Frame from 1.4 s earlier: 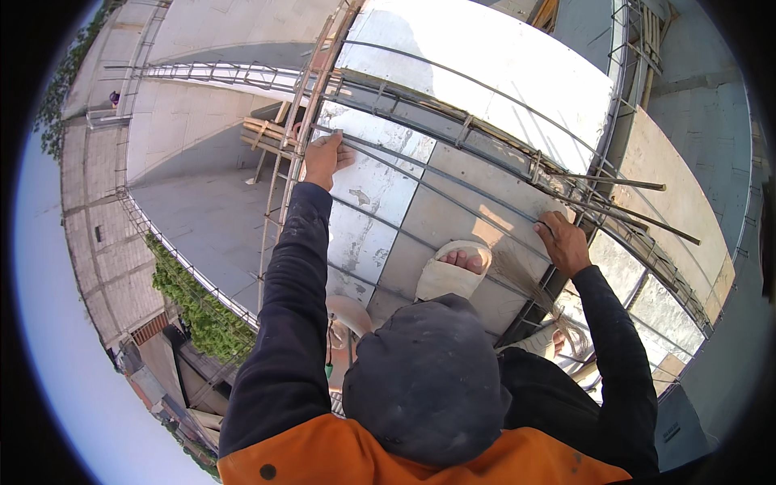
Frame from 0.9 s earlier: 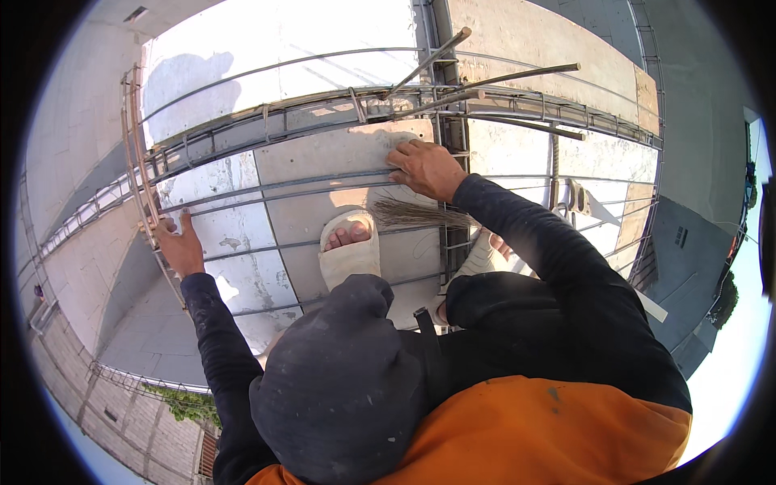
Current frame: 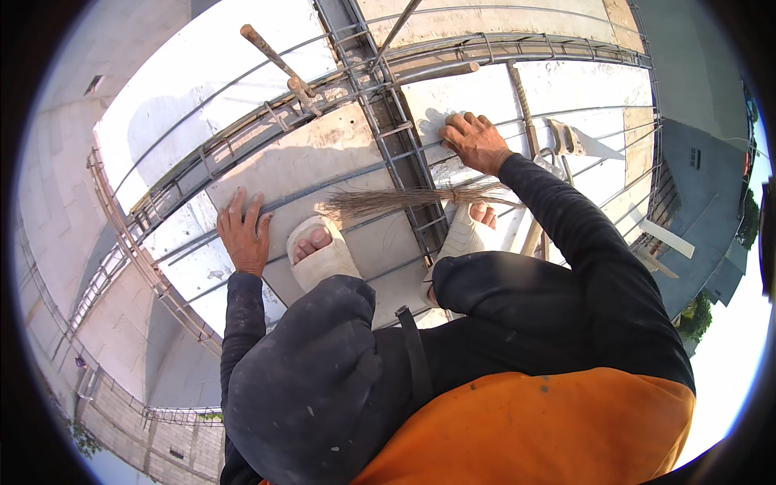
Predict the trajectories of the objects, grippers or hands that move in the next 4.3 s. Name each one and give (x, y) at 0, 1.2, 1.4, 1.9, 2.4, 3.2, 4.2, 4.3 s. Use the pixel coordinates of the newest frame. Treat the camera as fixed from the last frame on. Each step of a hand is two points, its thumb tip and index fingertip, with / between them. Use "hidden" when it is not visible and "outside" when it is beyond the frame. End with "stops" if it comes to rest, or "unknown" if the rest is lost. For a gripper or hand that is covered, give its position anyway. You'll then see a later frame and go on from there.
wooden-handled hatchet hammer: (538, 221) (538, 221) (538, 221) (537, 189) (467, 148) (472, 148) (477, 170) (467, 126)
bundle of tie wire: (434, 196) (596, 200) (578, 194) (554, 220) stops
long thin gray rebar rod: (364, 171) (370, 150) stops
left hand: (267, 216)/(258, 195) (337, 163)/(350, 136) (335, 179)/(342, 137) (344, 181)/(348, 140) (347, 173)/(350, 136) (344, 171)/(348, 138) (344, 164)/(348, 137) (344, 163)/(348, 136)
right hand: (447, 144)/(447, 133) (582, 194)/(592, 188) (571, 193)/(589, 192) (529, 203)/(541, 195) (458, 166)/(454, 147) (458, 171)/(461, 155) (461, 184)/(461, 165) (451, 161)/(453, 143)

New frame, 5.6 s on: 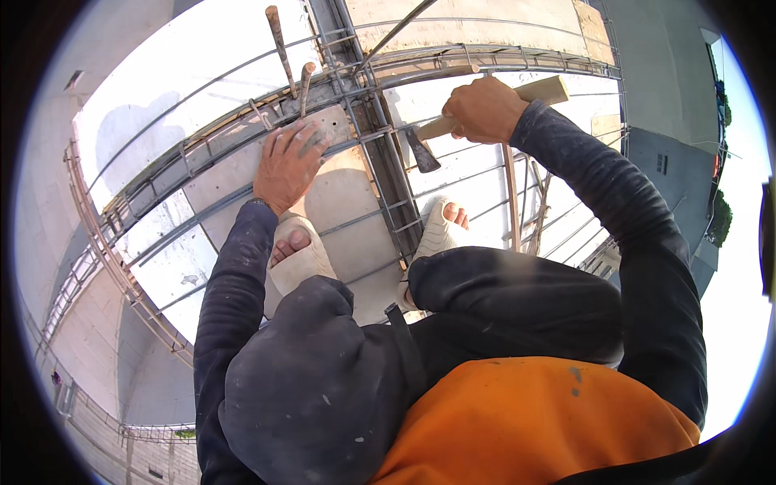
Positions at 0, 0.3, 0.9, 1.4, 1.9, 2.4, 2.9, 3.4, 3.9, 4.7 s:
wooden-handled hatchet hammer: (475, 114) (474, 111) (471, 140) (483, 139) (481, 138) (477, 137) (471, 142) hidden hidden (452, 151)
long thin gray rebar rod: (346, 145) (346, 145) (346, 145) (346, 145) (346, 145) (346, 145) (346, 145) (286, 177) (286, 177) (279, 174)
left hand: (317, 160)/(324, 142) (327, 157)/(332, 137) (188, 219)/(172, 210) (112, 265)/(131, 264) (109, 264)/(123, 260) (110, 265)/(122, 259) (108, 260)/(121, 256) (112, 265)/(123, 259) (111, 267)/(122, 261) (123, 262)/(124, 259)
right hand: (460, 131)/(463, 119) (463, 128)/(463, 109) (481, 160)/(482, 136) (492, 155)/(486, 133) (492, 156)/(487, 133) (488, 152)/(483, 136) (476, 160)/(476, 136) (350, 153)/(343, 138) (338, 135)/(333, 126) (341, 138)/(339, 132)

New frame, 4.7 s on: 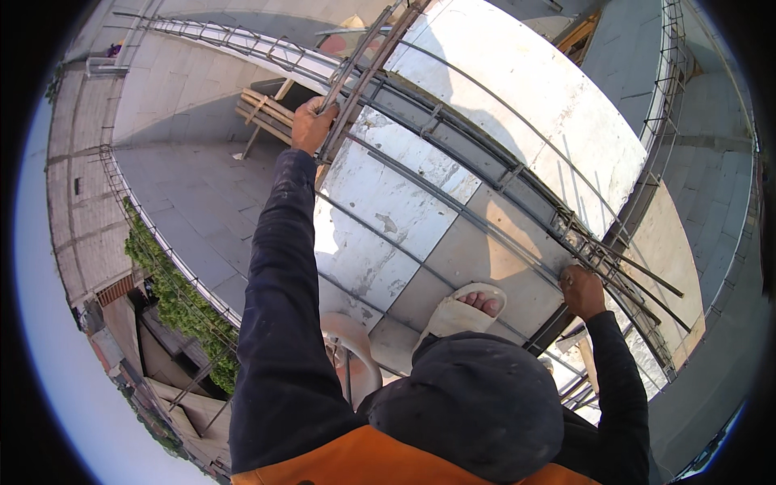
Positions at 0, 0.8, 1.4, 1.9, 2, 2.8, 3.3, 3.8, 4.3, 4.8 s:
left hand: (336, 108)/(337, 107) (322, 90)/(327, 96) (312, 88)/(324, 97) (301, 85)/(326, 95) (298, 86)/(326, 96) (320, 95)/(326, 97) (292, 165)/(288, 154) (388, 172)/(398, 158) (391, 173)/(394, 160) (400, 163)/(404, 153)

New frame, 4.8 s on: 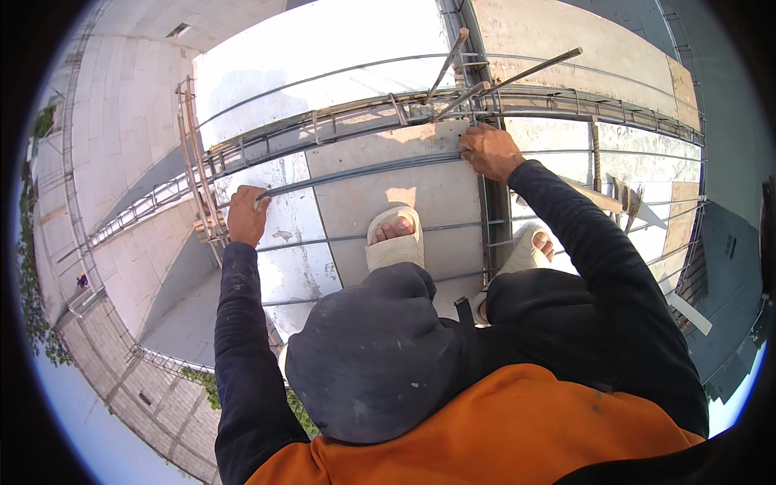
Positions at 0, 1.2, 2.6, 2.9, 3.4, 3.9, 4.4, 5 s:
wooden-handled hatchet hammer: (580, 192) (580, 192) (568, 174) (443, 187) (214, 198) (184, 208) (237, 193) (277, 215)
long thin gray rebar rod: (400, 164) (490, 158) (384, 178) (333, 190) (334, 190) (350, 179) (357, 180) (396, 173)
left hand: (265, 201)/(261, 193) (289, 200)/(280, 197) (262, 207)/(269, 208) (261, 201)/(270, 202) (267, 199)/(279, 196) (273, 193)/(287, 189) (285, 194)/(299, 194) (274, 201)/(282, 202)
right hand: (466, 156)/(464, 147) (524, 146)/(527, 131) (591, 191)/(585, 165) (470, 214)/(455, 180) (201, 206)/(197, 200) (184, 221)/(181, 208) (214, 203)/(216, 197) (298, 235)/(287, 201)

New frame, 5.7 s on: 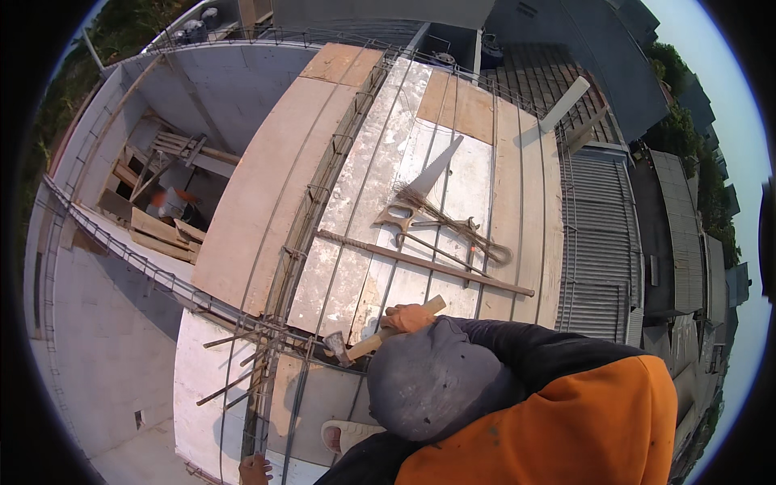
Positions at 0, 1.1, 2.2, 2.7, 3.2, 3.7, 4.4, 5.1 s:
wooden-handled hatchet hammer: (382, 336) (393, 311) (393, 311) (393, 311) hidden hidden hidden hidden
rusty steel rebar-bending bar: (424, 263) (402, 247) (632, 320) (576, 155) (601, 96) (581, 101) outside outside
left hand: (262, 462)/(262, 464) (133, 437)/(142, 439) unknown
right hand: (387, 331)/(387, 325) (462, 270)/(473, 259) (664, 335)/(664, 345) (656, 158)/(655, 177) (642, 112)/(649, 138) (597, 110)/(611, 128) outside outside

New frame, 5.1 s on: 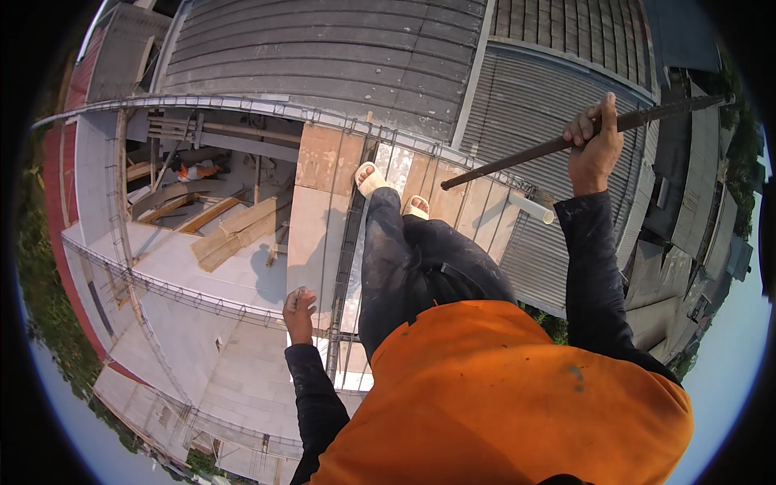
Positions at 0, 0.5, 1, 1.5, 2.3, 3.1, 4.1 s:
rusty steel rebar-bending bar: (582, 136) (519, 64) (454, 54) (441, 53) (454, 59) (402, 171) (402, 200)
left hand: (304, 292)/(306, 290) (304, 252)/(306, 251) (406, 256)/(381, 237) (415, 254)/(389, 236) (414, 240)/(388, 225) (412, 188)/(411, 194) (376, 262)/(374, 258)
right hand: (613, 99)/(596, 119) (540, 28)/(531, 49) (467, 25)/(462, 34) (444, 20)/(444, 29) (463, 26)/(460, 32) (395, 192)/(394, 182) (383, 217)/(366, 205)

